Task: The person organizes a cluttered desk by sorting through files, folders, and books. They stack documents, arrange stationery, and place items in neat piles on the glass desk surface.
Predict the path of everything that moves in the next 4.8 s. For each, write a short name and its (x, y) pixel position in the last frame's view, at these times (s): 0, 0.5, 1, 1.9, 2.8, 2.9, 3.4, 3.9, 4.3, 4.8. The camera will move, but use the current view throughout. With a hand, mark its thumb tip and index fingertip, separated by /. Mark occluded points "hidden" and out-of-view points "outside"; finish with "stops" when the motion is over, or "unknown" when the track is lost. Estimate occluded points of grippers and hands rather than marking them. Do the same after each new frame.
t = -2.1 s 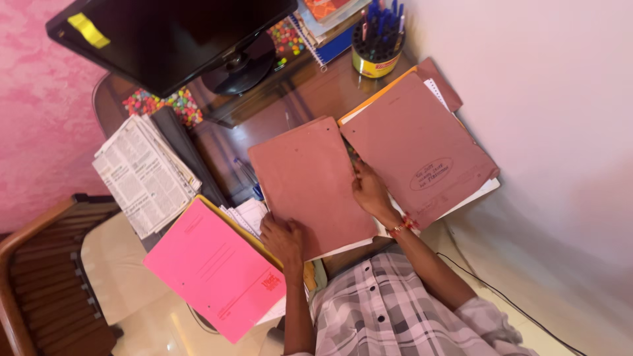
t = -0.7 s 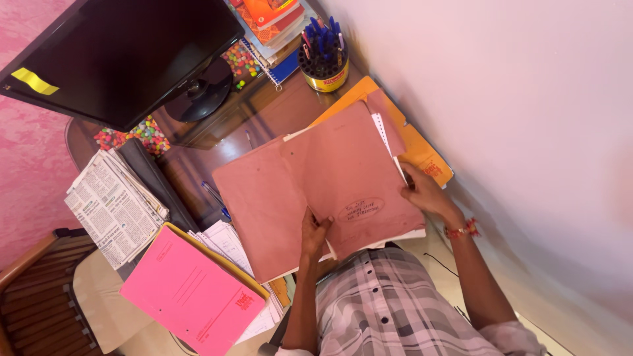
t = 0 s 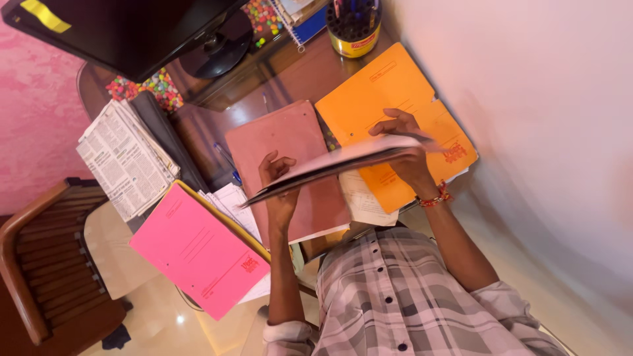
brown folder with handwritten label: (341, 164) (336, 154) (374, 101) (393, 126) (378, 139) stops
plain brown folders: (282, 148) (282, 148) (282, 148) (282, 148) (282, 148) (282, 148) (279, 182) (269, 178) (277, 171) (264, 185)
loose printed sheet: (364, 201) (364, 201) (364, 201) (365, 205) (373, 147) (384, 151) (389, 147) (381, 153) (364, 152) (325, 153)
left hand: (302, 176)/(276, 153) (307, 168)/(280, 148) (356, 154)/(336, 130) (359, 167)/(355, 162) (322, 239)/(310, 211) (321, 232)/(318, 209) (314, 229)/(311, 223) (269, 225)/(266, 221) (258, 233)/(267, 222) (236, 251)/(241, 236)
right hand: (374, 148)/(385, 115) (373, 142)/(374, 134) (422, 82)/(439, 62) (362, 179)/(361, 153) (390, 163)/(386, 154) (400, 156)/(395, 149) (405, 153)/(402, 149) (397, 158)/(396, 154) (384, 160)/(383, 156) (350, 162)/(351, 157)

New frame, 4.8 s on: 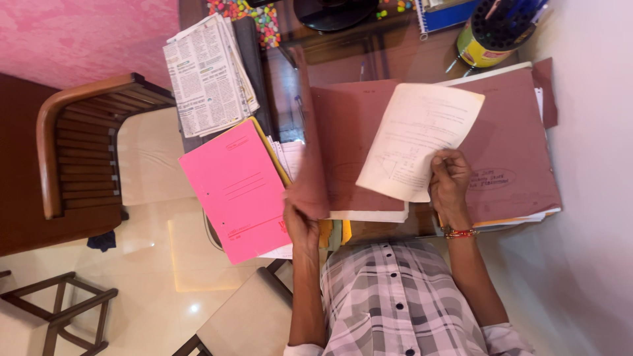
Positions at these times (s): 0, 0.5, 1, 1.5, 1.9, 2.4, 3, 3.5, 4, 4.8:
plain brown folders: (341, 148) (360, 152) (345, 148) (341, 147) (358, 145) (367, 149) (366, 152) (369, 153) (378, 172) (368, 177)
loose printed sheet: (420, 141) (462, 145) (405, 142) (365, 149) (387, 164) hidden hidden hidden hidden hidden
left hand: (286, 198)/(294, 186) (343, 197)/(344, 195) (301, 195)/(300, 192) (314, 195)/(312, 193) (339, 192)/(336, 191) (350, 191)/(352, 182) (329, 176)/(315, 166) (342, 171)/(325, 163) (331, 183)/(325, 162) (330, 180)/(307, 159)
right hand: (435, 160)/(440, 156) (469, 157)/(476, 154) (425, 165)/(430, 158) (385, 160)/(379, 157) (390, 157)/(403, 131) (402, 164)/(401, 156) (406, 161)/(414, 153) (404, 164)/(417, 153) (419, 164)/(433, 147) (390, 184)/(409, 157)

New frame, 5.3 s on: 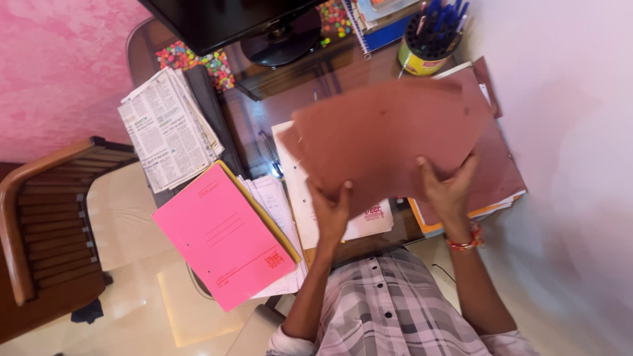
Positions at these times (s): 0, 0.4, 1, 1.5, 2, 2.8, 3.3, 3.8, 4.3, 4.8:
plain brown folders: (386, 143) (457, 138) (462, 140) (457, 150) (457, 150) (457, 150) (457, 150) hidden hidden hidden
white Veer folder: (316, 203) (316, 203) (316, 203) (334, 182) (343, 188) (359, 212) (406, 136) (468, 134) (462, 129) (462, 129)
pink folder: (226, 237) (226, 237) (226, 237) (226, 237) (226, 237) (226, 237) (226, 237) (226, 237) (226, 237) (238, 241)
left hand: (348, 184)/(322, 170) (421, 171)/(397, 149) (405, 168)/(383, 146) (312, 202)/(290, 198) (311, 212)/(302, 201) (313, 214)/(303, 206) (368, 193)/(347, 169) (437, 189)/(412, 158) (369, 228)/(363, 211) (230, 284)/(211, 288)
right hand: (420, 161)/(458, 139) (486, 125)/(506, 103) (479, 147)/(493, 122) (369, 183)/(387, 159) (389, 191)/(401, 172) (380, 213)/(393, 199) (449, 164)/(477, 140) (501, 147)/(525, 119) (427, 181)/(426, 164) (293, 234)/(288, 215)

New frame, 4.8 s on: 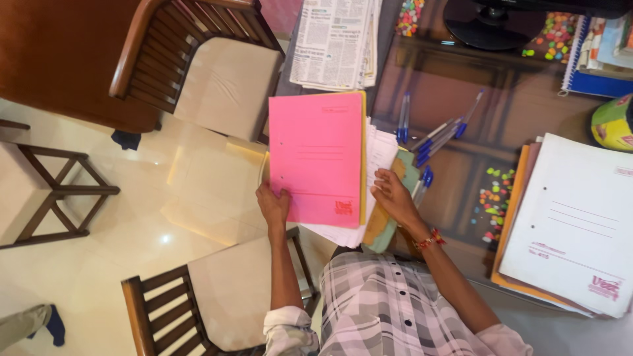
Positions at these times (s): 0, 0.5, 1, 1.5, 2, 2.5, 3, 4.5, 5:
pink folder: (315, 160) (323, 158) (363, 181) (411, 180) (506, 179) (501, 165) (481, 153) (465, 156) (465, 156)
yellow folder: (363, 158) (269, 123) (295, 136) (295, 136) (324, 162) (328, 163) (317, 170) (339, 181) (355, 169)
stack of white papers: (379, 163) (379, 163) (379, 163) (379, 163) (379, 163) (379, 163) (379, 163) (360, 182) (380, 199)
left hand: (284, 188)/(268, 179) (274, 178)/(270, 164) (302, 191)/(308, 171) (311, 204)/(312, 179) (296, 179)/(278, 166) (302, 188)/(302, 175) (292, 201)/(293, 188) (306, 188)/(307, 179) (314, 189)/(310, 176)
right hand: (373, 188)/(378, 171) (360, 183)/(367, 169) (381, 214)/(392, 209) (410, 217)/(418, 209) (501, 219)/(519, 216) (466, 206)/(496, 201) (412, 207)/(418, 196) (396, 191)/(395, 178) (402, 198)/(402, 192)

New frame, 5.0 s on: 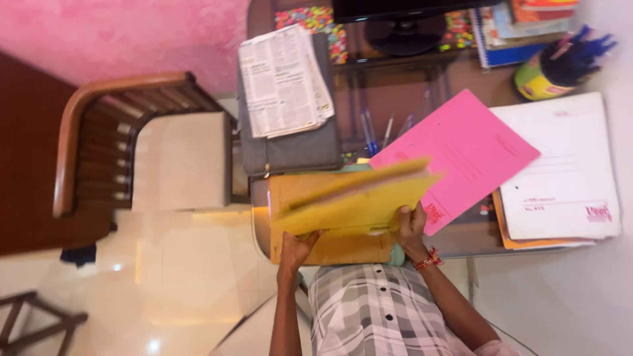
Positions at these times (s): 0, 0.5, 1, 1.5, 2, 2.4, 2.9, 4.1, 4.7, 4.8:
yellow folder: (358, 196) (476, 158) (483, 151) (490, 136) stops
stack of white papers: (388, 214) (413, 220) (433, 217) hidden hidden hidden hidden (439, 205) (452, 205) (454, 205)
bundle of worn ochre and green folders: (326, 232) (326, 232) (326, 232) (339, 227) (327, 234) (336, 234) (389, 205) (363, 225) (416, 199) (452, 174)
left hand: (321, 229)/(313, 218) (397, 167)/(400, 138) (413, 161)/(413, 136) (329, 269)/(318, 273) (327, 265)/(321, 268) (335, 261)/(318, 257) (368, 233)/(352, 221) (309, 200)/(283, 193) (354, 188)/(350, 179) (385, 183)/(371, 172)
right hand: (405, 206)/(401, 201) (463, 208)/(473, 204) (475, 202)/(492, 188) (405, 198)/(405, 179) (350, 205)/(344, 177) (355, 203)/(352, 183) (414, 179)/(417, 168) (394, 172)/(380, 168) (441, 195)/(452, 175) (468, 198)/(475, 188)

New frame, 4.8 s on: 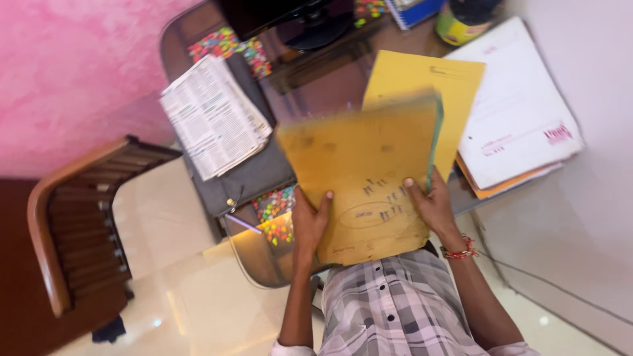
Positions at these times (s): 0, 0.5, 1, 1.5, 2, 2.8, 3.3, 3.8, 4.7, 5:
white Veer folder: (516, 104) (516, 104) (516, 104) (516, 104) hidden hidden (514, 50) hidden hidden hidden
yellow folder: (430, 84) (413, 111) (421, 112) (356, 146) (349, 145) stops
stack of white papers: (403, 186) (415, 179) (428, 180) (408, 195) (398, 197) stops
bundle of worn ochre and green folders: (364, 178) (515, 144) (553, 142) (535, 107) (501, 83) (478, 103) (473, 116) (480, 111) (487, 101) (495, 104)
orange folder: (473, 185) (473, 185) (473, 185) (473, 185) (473, 185) (490, 184) (469, 196) (472, 193) (484, 187) (492, 187)
left hand: (326, 195)/(311, 188) (377, 125)/(358, 106) (388, 115)/(361, 112) (328, 164)/(315, 161) (355, 155)/(344, 146) (467, 137)/(449, 132) (439, 146)/(409, 138) (453, 131)/(430, 127) (469, 121)/(446, 113) (476, 125)/(435, 112)
right hand: (407, 179)/(411, 165) (555, 158)/(556, 152) (592, 153)/(592, 147) (584, 111)/(584, 102) (541, 86)/(557, 74) (503, 104)/(540, 61) (527, 86)/(552, 65) (516, 85)/(515, 82) (514, 77)/(538, 63) (516, 83)/(556, 45)

